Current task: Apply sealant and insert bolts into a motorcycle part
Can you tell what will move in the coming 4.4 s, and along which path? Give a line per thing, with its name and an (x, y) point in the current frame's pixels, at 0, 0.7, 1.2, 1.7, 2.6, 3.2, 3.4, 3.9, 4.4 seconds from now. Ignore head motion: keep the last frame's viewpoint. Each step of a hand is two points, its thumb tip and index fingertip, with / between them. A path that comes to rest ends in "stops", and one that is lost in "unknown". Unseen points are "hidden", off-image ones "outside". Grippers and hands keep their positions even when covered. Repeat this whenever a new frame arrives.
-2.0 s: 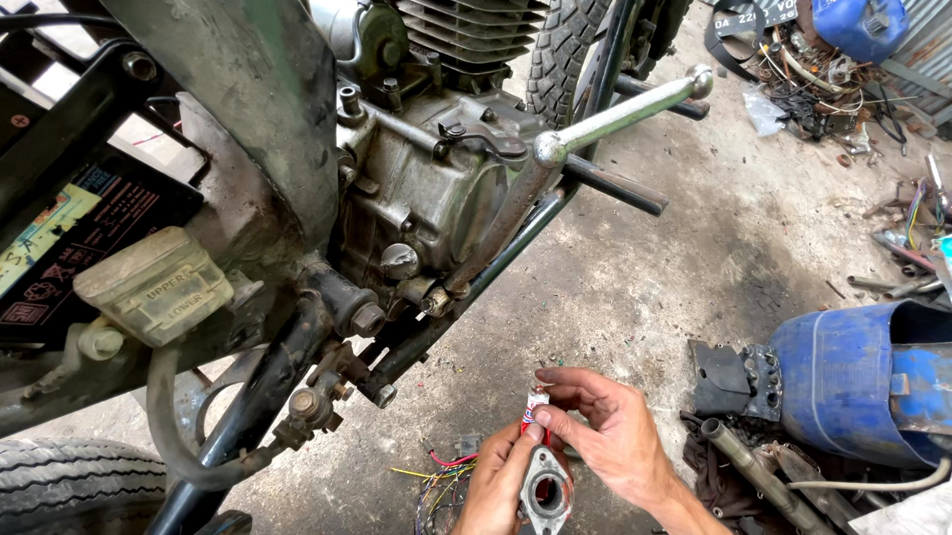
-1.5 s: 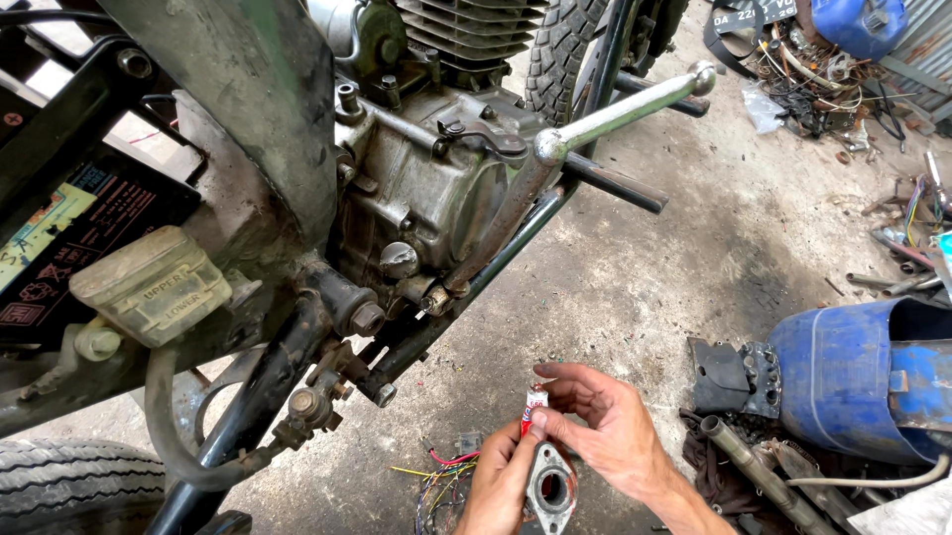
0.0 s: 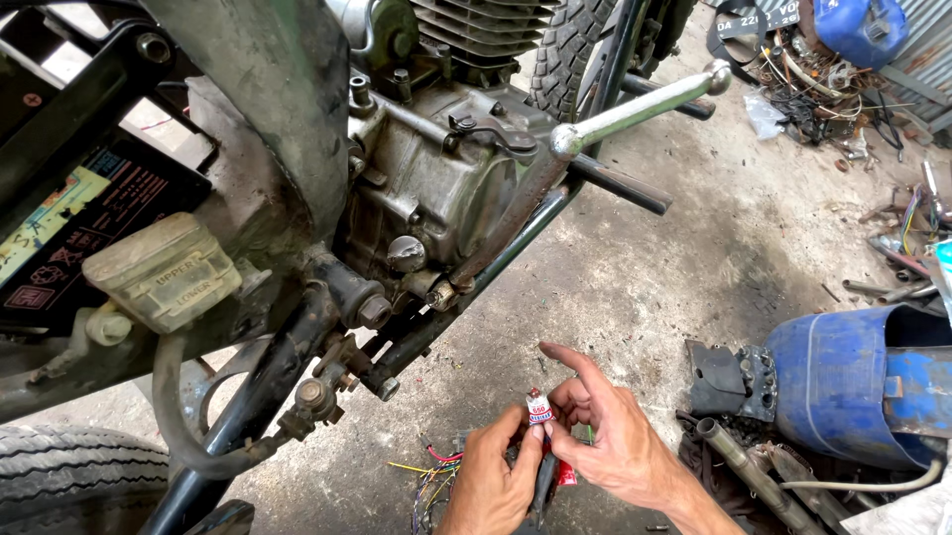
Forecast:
red sealant tube: (547, 434) (544, 432) (545, 433) (545, 433) (541, 434) (494, 384) (479, 384) (464, 410) (465, 412)
intake manifold with metal flange: (541, 479) (541, 478) (541, 479) (542, 479) (537, 473) (506, 425) (509, 424) (513, 434) (511, 431)
left hand: (536, 427)/(533, 444) (533, 427)/(527, 443) (534, 428)/(533, 441) (534, 426)/(529, 443) (532, 424)/(535, 428) (478, 390)/(484, 371) (460, 396)/(473, 389) (461, 415)/(468, 404) (462, 419)/(463, 403)
right hand: (551, 427)/(537, 348) (554, 429)/(527, 383) (549, 425)/(529, 391) (548, 424)/(528, 388) (545, 422)/(520, 400) (553, 471)/(547, 409) (549, 492)/(533, 408) (546, 502)/(528, 405) (538, 497)/(518, 402)

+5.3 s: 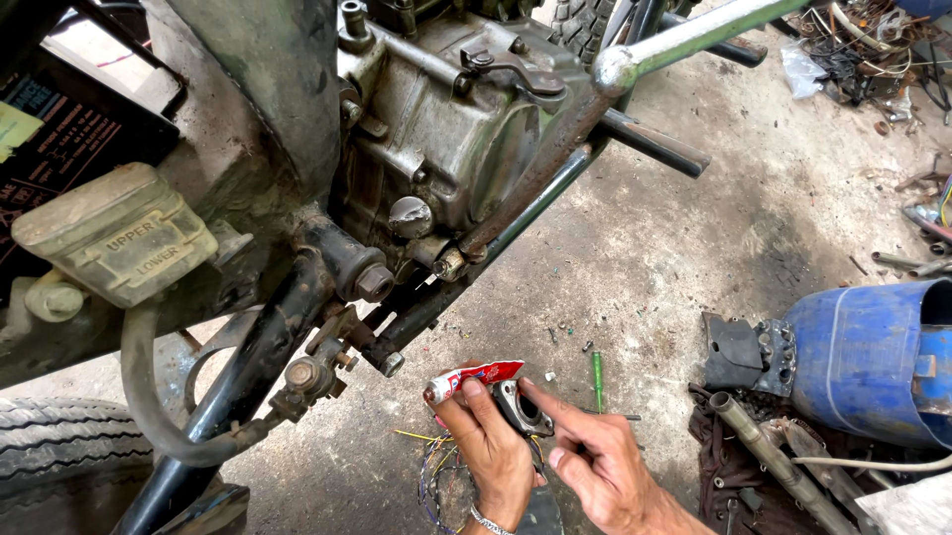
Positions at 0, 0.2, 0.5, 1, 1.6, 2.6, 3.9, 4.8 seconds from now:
red sealant tube: (474, 376) (475, 375) (468, 368) (465, 364) (475, 362) (465, 364) (537, 377) (557, 374)
intake manifold with metal flange: (522, 409) (518, 409) (514, 402) (508, 400) (515, 403) (507, 398) (543, 422) (554, 443)
left hand: (469, 385)/(471, 373) (469, 385)/(472, 383) (459, 378)/(458, 373) (456, 375)/(463, 379) (465, 370)/(468, 361) (457, 371)/(462, 373) (525, 382)/(530, 369) (549, 395)/(554, 408)
right hand: (550, 452)/(529, 383) (549, 458)/(524, 391) (566, 454)/(531, 414) (564, 449)/(530, 418) (554, 452)/(515, 410) (561, 456)/(527, 409) (541, 374)/(535, 313) (563, 392)/(560, 317)

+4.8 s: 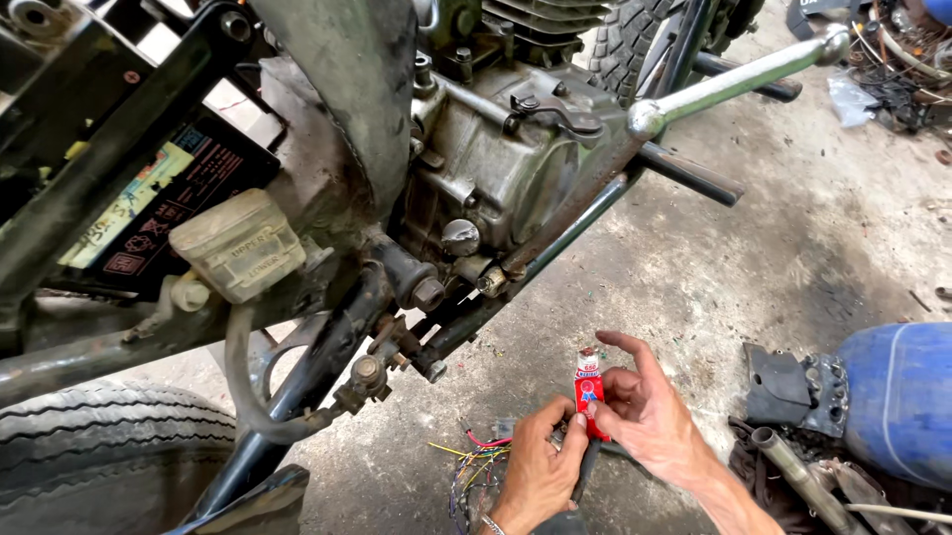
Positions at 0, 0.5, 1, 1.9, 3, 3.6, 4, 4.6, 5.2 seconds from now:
red sealant tube: (591, 395) (593, 403) (591, 404) (604, 418) (595, 433) (593, 430) (590, 416) (587, 416) (579, 416)
left hand: (582, 415)/(587, 429) (584, 414)/(583, 438) (587, 419)/(586, 431) (586, 417)/(589, 416) (578, 426)/(567, 439) (578, 425)/(568, 439) (572, 419)/(562, 430) (574, 421)/(561, 429) (565, 416)/(559, 422)
right hand: (596, 413)/(594, 339) (592, 410)/(602, 338) (594, 408)/(601, 340) (594, 410)/(620, 329) (600, 425)/(576, 372) (588, 420)/(569, 391) (603, 425)/(587, 377) (597, 430)/(589, 410) (606, 435)/(601, 406)

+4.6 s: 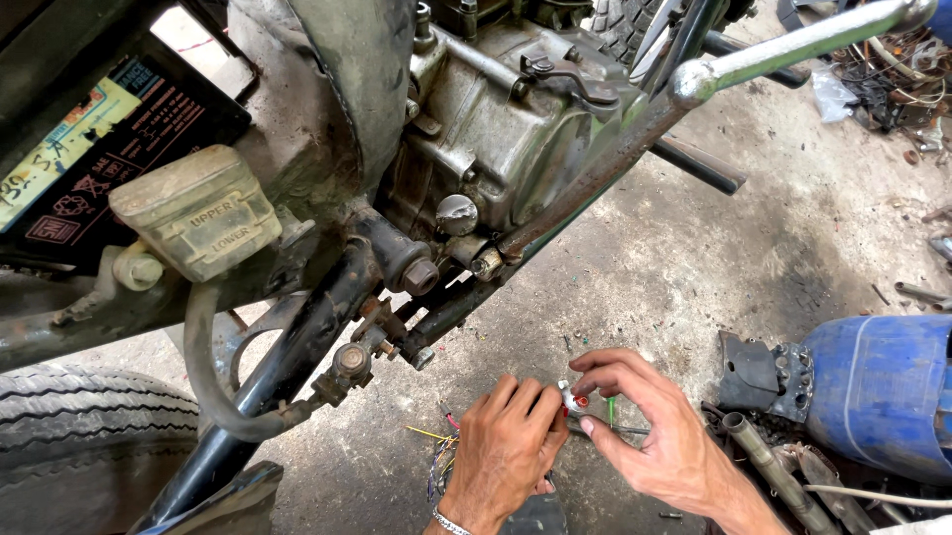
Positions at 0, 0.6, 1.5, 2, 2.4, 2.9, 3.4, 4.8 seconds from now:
red sealant tube: (573, 403) (564, 402) (505, 364) (496, 372) (495, 371) (499, 369) (498, 366) (522, 367)
left hand: (559, 408)/(546, 416) (550, 402)/(543, 408) (489, 374)/(477, 365) (478, 381)/(475, 362) (474, 380)/(479, 364) (477, 378)/(485, 362) (476, 375)/(490, 365) (507, 373)/(523, 368)
right hand: (585, 418)/(577, 397) (593, 423)/(589, 394) (570, 492)/(577, 403) (573, 485)/(546, 395) (599, 470)/(558, 406) (579, 462)/(539, 390) (592, 451)/(540, 395) (587, 468)/(532, 425)

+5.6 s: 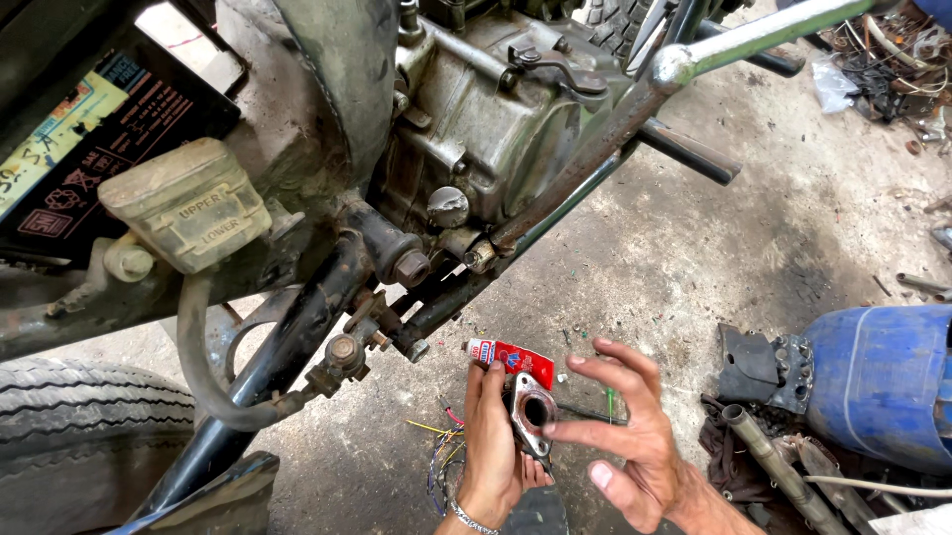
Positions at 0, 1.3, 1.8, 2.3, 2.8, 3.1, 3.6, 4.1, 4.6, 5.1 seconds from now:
red sealant tube: (512, 360) (495, 353) (492, 354) (478, 360) (470, 362) (470, 365) (488, 358) (495, 358) (502, 358) (511, 358)
intake manifold with metal flange: (531, 415) (524, 410) (525, 410) (519, 406) (516, 401) (514, 402) (522, 405) (529, 411) (536, 416) (535, 418)
left hand: (494, 368)/(507, 381) (474, 361)/(495, 349) (471, 363)/(487, 356) (458, 369)/(470, 362) (450, 374)/(455, 362) (452, 378)/(450, 360) (468, 368)/(477, 360) (475, 367)/(488, 354) (482, 365)/(499, 356) (497, 365)/(520, 371)
right hand: (600, 471)/(547, 434) (604, 453)/(559, 398) (596, 474)/(550, 429) (577, 480)/(542, 418) (584, 469)/(547, 407) (581, 473)/(538, 412) (571, 468)/(539, 394) (587, 465)/(545, 406) (617, 450)/(567, 390) (607, 457)/(561, 403)

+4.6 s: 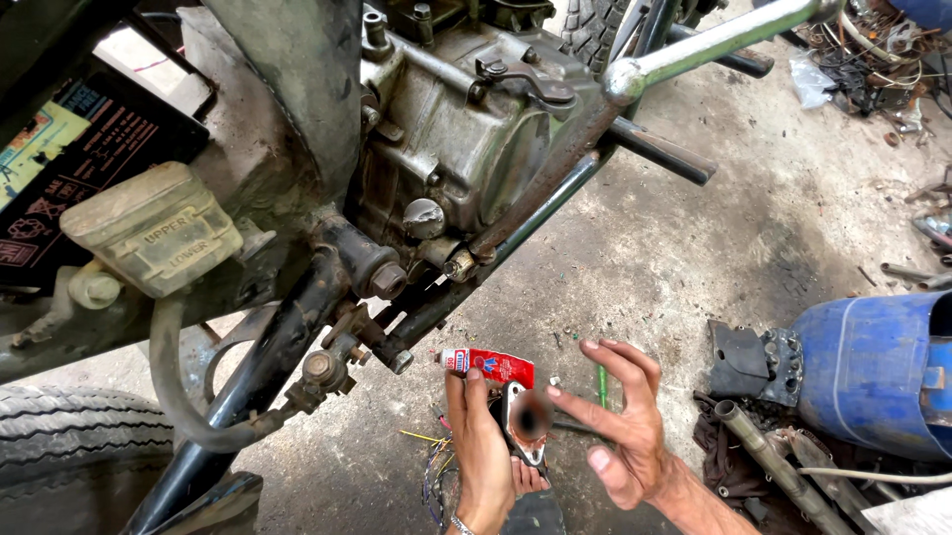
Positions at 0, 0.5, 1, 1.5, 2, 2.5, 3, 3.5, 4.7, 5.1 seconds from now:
red sealant tube: (489, 366) (497, 365) (486, 364) (475, 367) (496, 369) (510, 368) (525, 372) (570, 409) stops
intake manifold with metal flange: (525, 422) (524, 425) (522, 419) (514, 416) (519, 419) (517, 426) (534, 432) (563, 449) (554, 440) (550, 436)
left hand: (469, 373)/(487, 363) (484, 373)/(507, 378) (467, 373)/(485, 366) (456, 378)/(459, 357) (483, 381)/(501, 390) (500, 376)/(525, 406) (503, 367)/(520, 368) (554, 406)/(546, 411) (552, 408)/(549, 415) (552, 404)/(542, 418)
right hand: (602, 454)/(553, 395) (592, 462)/(547, 409) (583, 472)/(544, 407) (580, 478)/(544, 410) (563, 465)/(545, 393) (594, 478)/(567, 403) (614, 430)/(610, 372) (565, 399)/(556, 336) (558, 400)/(542, 375) (565, 400)/(556, 384)

